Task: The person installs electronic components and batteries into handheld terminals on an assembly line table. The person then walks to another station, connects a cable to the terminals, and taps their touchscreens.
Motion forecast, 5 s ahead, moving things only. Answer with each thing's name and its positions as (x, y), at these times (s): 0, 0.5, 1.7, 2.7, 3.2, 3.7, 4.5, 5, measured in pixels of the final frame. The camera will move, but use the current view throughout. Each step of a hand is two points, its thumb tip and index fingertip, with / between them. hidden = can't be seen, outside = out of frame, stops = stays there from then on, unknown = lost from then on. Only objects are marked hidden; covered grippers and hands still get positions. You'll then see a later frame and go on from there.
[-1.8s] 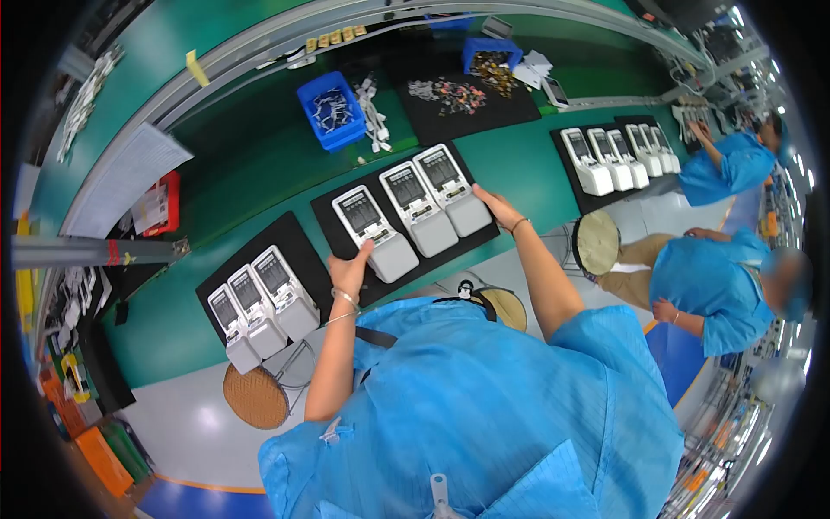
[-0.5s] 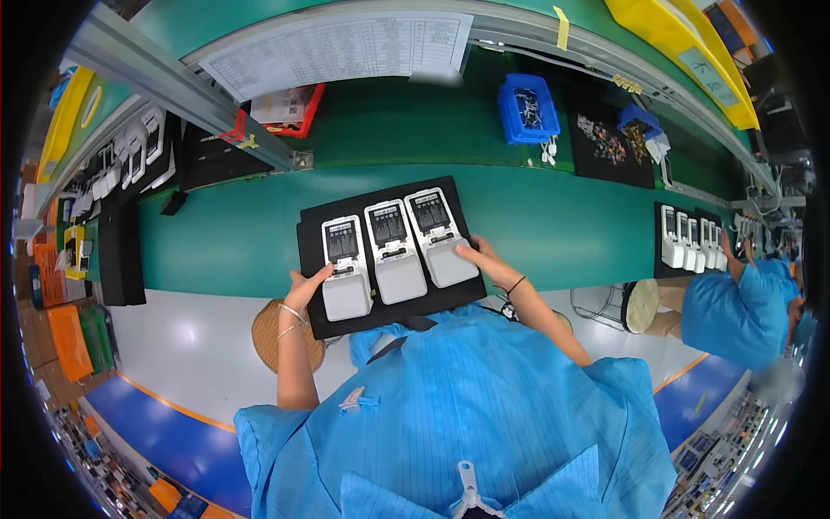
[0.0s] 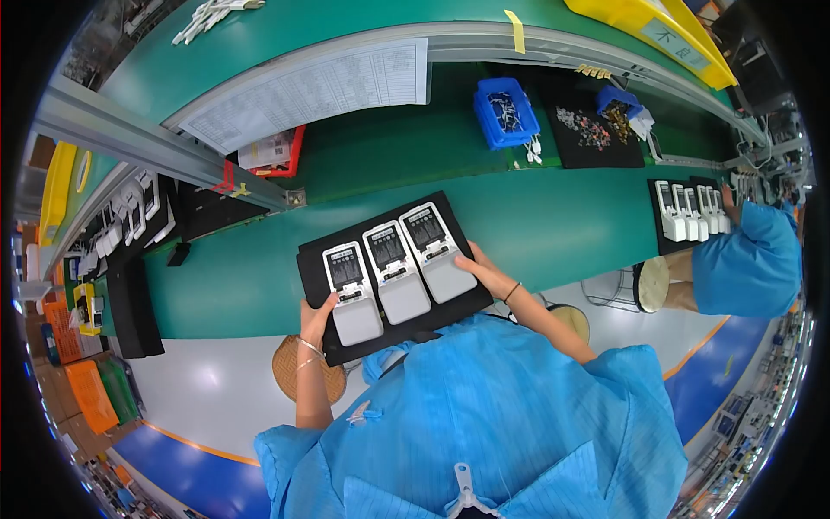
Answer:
black foam tray with three white terminals: (394, 274) (402, 207) (398, 117) stops
black foam tray with three white terminals: (392, 282) (402, 222) (412, 148) hidden hidden hidden hidden hidden
left hand: (335, 296)/(318, 291) (328, 217)/(307, 210) (399, 238)/(389, 223) (574, 137)/(573, 123) (574, 129)/(574, 107) (571, 122)/(574, 113) (571, 121)/(573, 112) (573, 124)/(579, 119)
right hand: (454, 258)/(456, 243) (470, 190)/(479, 178) (523, 241)/(525, 232) (591, 138)/(591, 125) (587, 131)/(587, 118) (582, 124)/(583, 115) (581, 119)/(582, 119) (600, 128)/(601, 128)

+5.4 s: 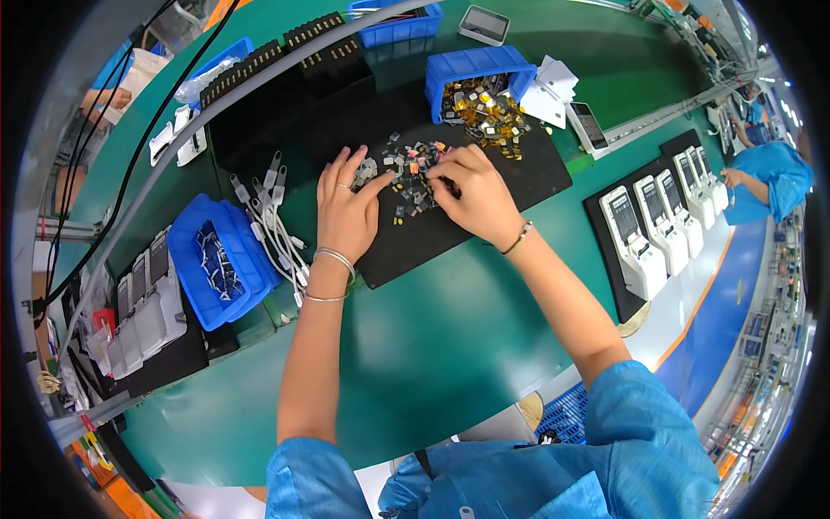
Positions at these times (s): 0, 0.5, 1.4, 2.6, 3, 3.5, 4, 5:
left hand: (370, 190)/(386, 175) (359, 195)/(378, 170) (362, 192)/(374, 170) (384, 177)/(370, 150) (385, 168)/(370, 153) unknown
right hand: (439, 184)/(437, 177) (395, 171)/(393, 165) (415, 175)/(424, 172) (412, 180)/(410, 175) (433, 200)/(427, 189) (416, 200)/(406, 182) (420, 210)/(410, 194) (424, 176)/(412, 160)

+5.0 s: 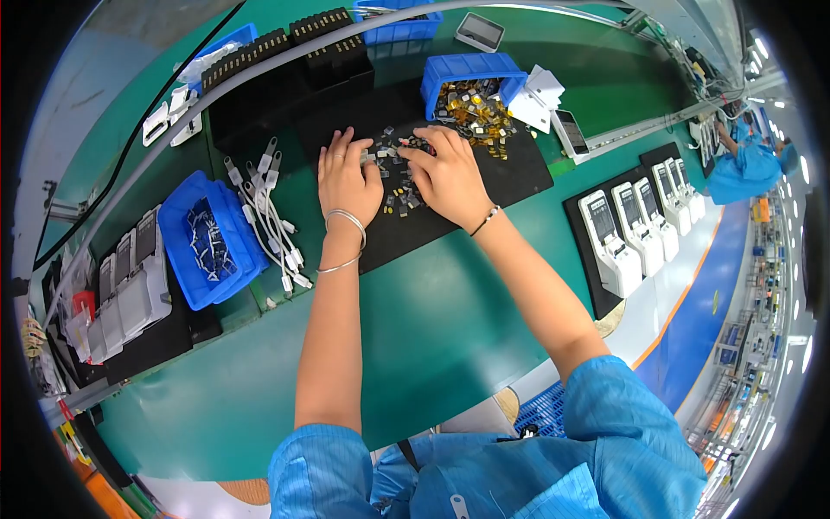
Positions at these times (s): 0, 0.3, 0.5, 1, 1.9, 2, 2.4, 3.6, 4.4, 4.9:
left hand: (367, 161)/(365, 141) (362, 166)/(360, 140) (368, 166)/(362, 141) (373, 167)/(363, 146) (368, 175)/(380, 161) (368, 177)/(382, 158) (355, 176)/(360, 150) (302, 443)/(275, 421) unknown
right hand: (416, 168)/(406, 153) (391, 169)/(389, 163) (389, 164)/(389, 158) (421, 176)/(411, 157) (405, 188)/(394, 162) (404, 193)/(396, 164) (403, 194)/(398, 163) (496, 342)/(494, 322) (481, 493)/(480, 486) outside

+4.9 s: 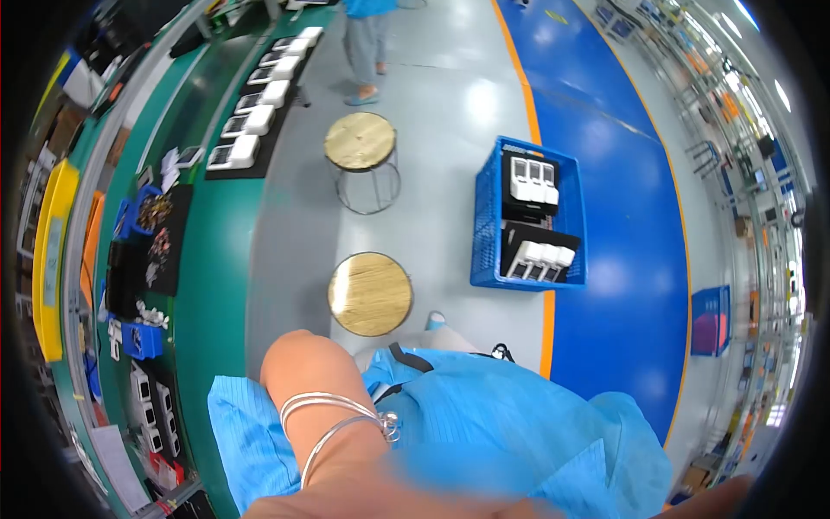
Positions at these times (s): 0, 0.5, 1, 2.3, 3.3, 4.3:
left hand: (649, 509)/outside (668, 147)/(650, 146) (286, 229)/(284, 241) (251, 257)/(223, 237) (246, 258)/(223, 236) (319, 148)/(312, 147)
right hand: (524, 381)/(529, 380) (538, 327)/(536, 329) (559, 272)/(557, 276) (479, 185)/(481, 192) (484, 195)/(487, 202) (499, 204)/(504, 210)

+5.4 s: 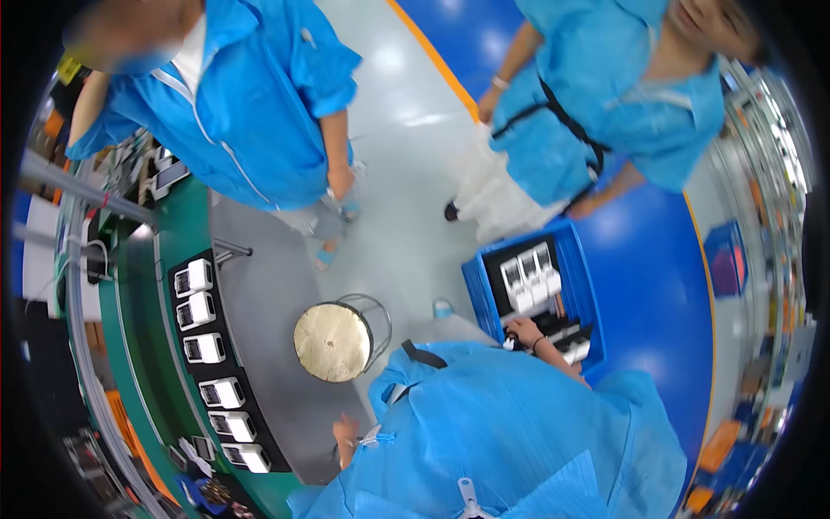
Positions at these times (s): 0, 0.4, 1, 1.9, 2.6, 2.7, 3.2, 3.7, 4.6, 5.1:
left hand: (347, 407)/(354, 417) (465, 283)/(468, 271) (396, 153)/(391, 147) (260, 27)/(269, 32) (221, 28)/(231, 27) (224, 25)/(233, 24) (234, 10)/(237, 10) (219, 18)/(225, 20) (217, 20)/(214, 24) (212, 14)/(210, 14)
right hand: (506, 324)/(505, 327) (426, 256)/(415, 249) (359, 129)/(347, 138) (319, 21)/(318, 27) (342, 42)/(345, 44) (351, 39)/(355, 42) outside outside (223, 6)/(223, 8) outside

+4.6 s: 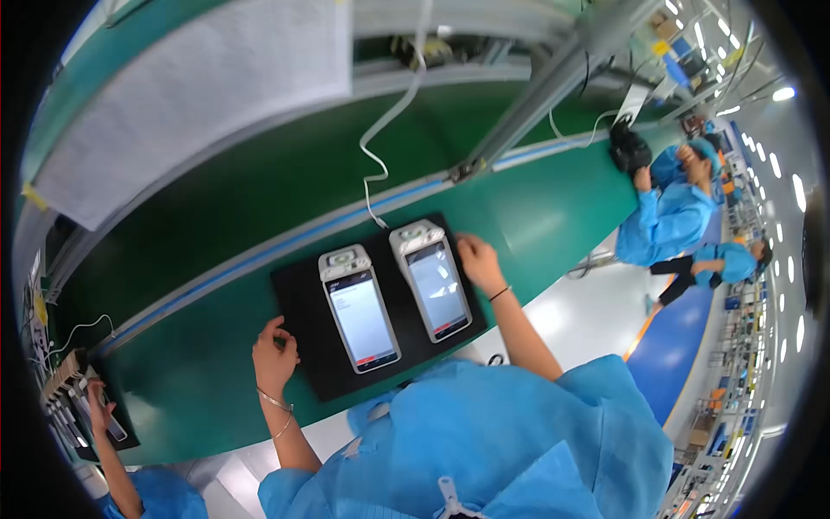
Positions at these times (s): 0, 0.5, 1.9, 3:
white handheld touchscreen terminal: (432, 280) (432, 280) (497, 254) (492, 258)
white charging cable: (370, 140) (370, 140) (430, 188) (443, 176)
left hand: (288, 339)/(281, 319) (354, 268)/(357, 251) (489, 252)/(480, 253) (478, 252)/(471, 250)
right hand: (462, 242)/(459, 238) (509, 297)/(532, 257) (502, 296)/(532, 259) (497, 301)/(525, 267)

